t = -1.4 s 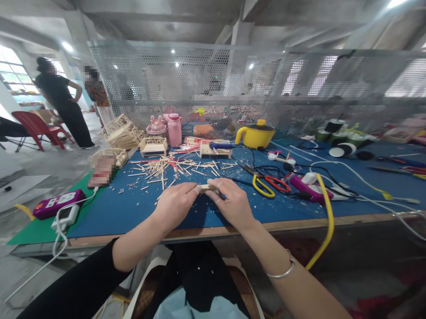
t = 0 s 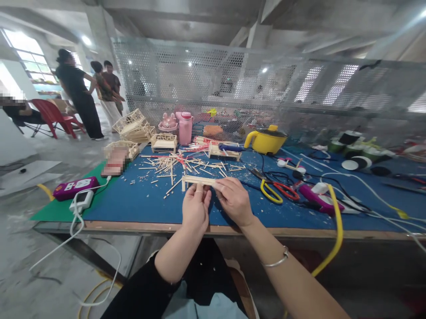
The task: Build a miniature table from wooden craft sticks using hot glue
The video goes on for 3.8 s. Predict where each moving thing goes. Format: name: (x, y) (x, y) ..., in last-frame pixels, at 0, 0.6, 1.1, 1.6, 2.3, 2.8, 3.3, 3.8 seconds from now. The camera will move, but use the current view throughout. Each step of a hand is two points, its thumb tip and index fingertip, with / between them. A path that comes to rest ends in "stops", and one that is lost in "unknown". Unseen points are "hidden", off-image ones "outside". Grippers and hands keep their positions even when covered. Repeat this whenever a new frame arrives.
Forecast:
miniature craft-stick table: (200, 182) (203, 188) (203, 183) (205, 184) (204, 182) (205, 181) (205, 182) (209, 181)
thin wooden craft stick: hidden hidden (209, 201) (200, 204) (199, 195) (199, 191) (199, 191) hidden
left hand: (202, 181)/(203, 182) (200, 192)/(200, 190) (202, 196)/(202, 196) (200, 201)/(196, 200) (187, 192)/(188, 175) (188, 192)/(191, 179) (188, 195)/(184, 171) (200, 193)/(201, 187)
right hand: (217, 190)/(210, 187) (227, 182)/(224, 183) (221, 179)/(224, 177) (205, 209)/(201, 207) (213, 195)/(213, 197) (211, 193)/(212, 197) stops

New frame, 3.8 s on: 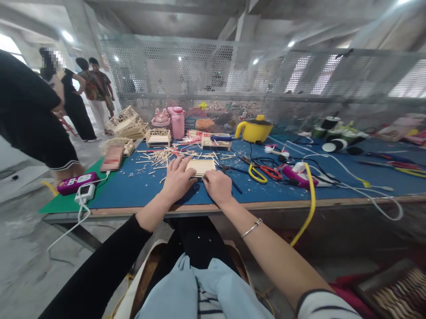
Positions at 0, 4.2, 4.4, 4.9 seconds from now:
left hand: (194, 179)/(193, 173) (195, 168)/(198, 169) (195, 170)/(198, 171) (195, 172)/(195, 170)
right hand: (204, 178)/(205, 180) (210, 175)/(215, 164) stops

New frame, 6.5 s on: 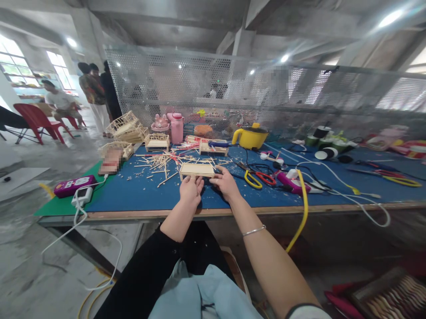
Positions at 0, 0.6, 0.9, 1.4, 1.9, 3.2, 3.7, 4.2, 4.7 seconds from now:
left hand: (194, 174)/(191, 173) (194, 175)/(192, 173) (194, 174)/(192, 173) (194, 174)/(193, 173) (194, 174)/(193, 172) (181, 158)/(175, 165) (187, 170)/(180, 159) (184, 181)/(188, 172) (191, 147)/(188, 148)
right hand: (210, 181)/(214, 167) (210, 181)/(214, 168) (210, 178)/(213, 168) (209, 178)/(213, 168) (210, 178)/(213, 168) (227, 149)/(224, 145) (214, 148)/(217, 144) (218, 150)/(218, 148) (216, 139)/(217, 145)

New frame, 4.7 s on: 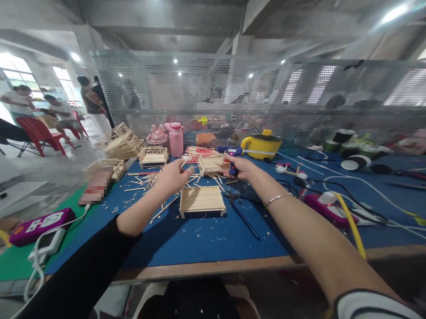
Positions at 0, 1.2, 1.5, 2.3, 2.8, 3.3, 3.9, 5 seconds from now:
miniature craft-stick table: (202, 200) (178, 170) (183, 170) (156, 166) (164, 181) (164, 169) (164, 166) (172, 168)
blue hot glue gun: (232, 166) (405, 102) (241, 198) (252, 224) (236, 227) (232, 224) (238, 221) (247, 214)
thin wooden craft stick: hidden (176, 214) (182, 222) hidden hidden (174, 223) stops
left hand: (191, 169)/(187, 168) (176, 182)/(179, 182) (187, 187)/(183, 186) (180, 197)/(176, 185) (181, 199)/(175, 196) (179, 194)/(173, 185) stops
right hand: (222, 153)/(223, 161) (391, 87)/(376, 86) (223, 204)/(225, 205) (240, 239)/(235, 229) (228, 238)/(222, 226) (225, 237)/(219, 226) (230, 234)/(222, 218) (238, 225)/(228, 208)

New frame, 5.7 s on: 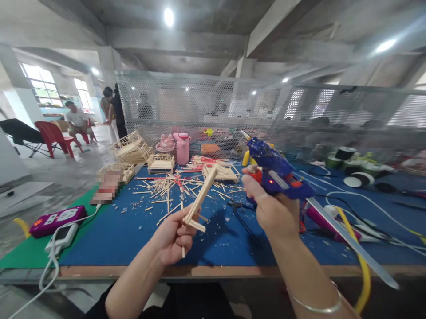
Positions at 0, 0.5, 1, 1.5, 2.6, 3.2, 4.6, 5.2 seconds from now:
miniature craft-stick table: (201, 198) (207, 217) (203, 213) (198, 209) (200, 211) (210, 221) (217, 213) (217, 213)
blue hot glue gun: (248, 201) (246, 194) (243, 199) (239, 202) (265, 207) (246, 206) (283, 214) (273, 219)
thin wooden craft stick: (183, 246) (170, 254) (118, 238) (197, 229) (202, 248) (147, 228) (206, 207) (206, 207)
left hand: (192, 209)/(194, 211) (180, 220)/(184, 220) (152, 232)/(148, 228) (219, 233)/(216, 217) (217, 241)/(224, 239) (169, 215)/(166, 215) (203, 211)/(203, 216) (205, 211)/(201, 217)

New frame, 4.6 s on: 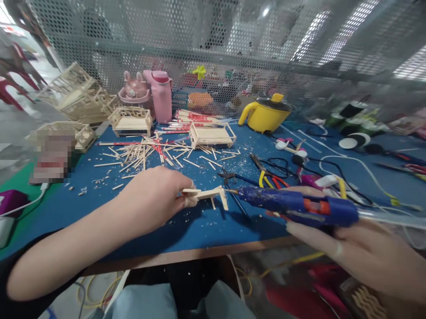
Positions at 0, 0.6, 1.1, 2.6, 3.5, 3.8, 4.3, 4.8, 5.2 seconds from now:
miniature craft-stick table: (206, 195) (206, 195) (205, 195) (207, 195) (196, 200) (198, 200) (192, 203) (190, 204) (189, 203)
blue hot glue gun: (300, 205) (282, 209) (278, 210) (225, 117) (217, 131) stops
thin wooden craft stick: (191, 191) (192, 190) (192, 189) (195, 191) (197, 195) (194, 182) (238, 194) (190, 198) (188, 198)
left hand: (187, 197)/(188, 202) (190, 198)/(185, 203) (189, 198)/(188, 200) (185, 197)/(190, 199) (183, 193)/(188, 146) (186, 198)/(193, 146) (138, 230)/(135, 213) (169, 230)/(134, 186) (169, 227)/(136, 184)
right hand: (286, 224)/(277, 197) (277, 226)/(259, 201) (274, 227)/(257, 200) (225, 127)/(219, 115) (206, 199)/(190, 191) (212, 184)/(199, 185) (247, 202)/(243, 197) (221, 202)/(214, 202) (216, 199)/(210, 200)

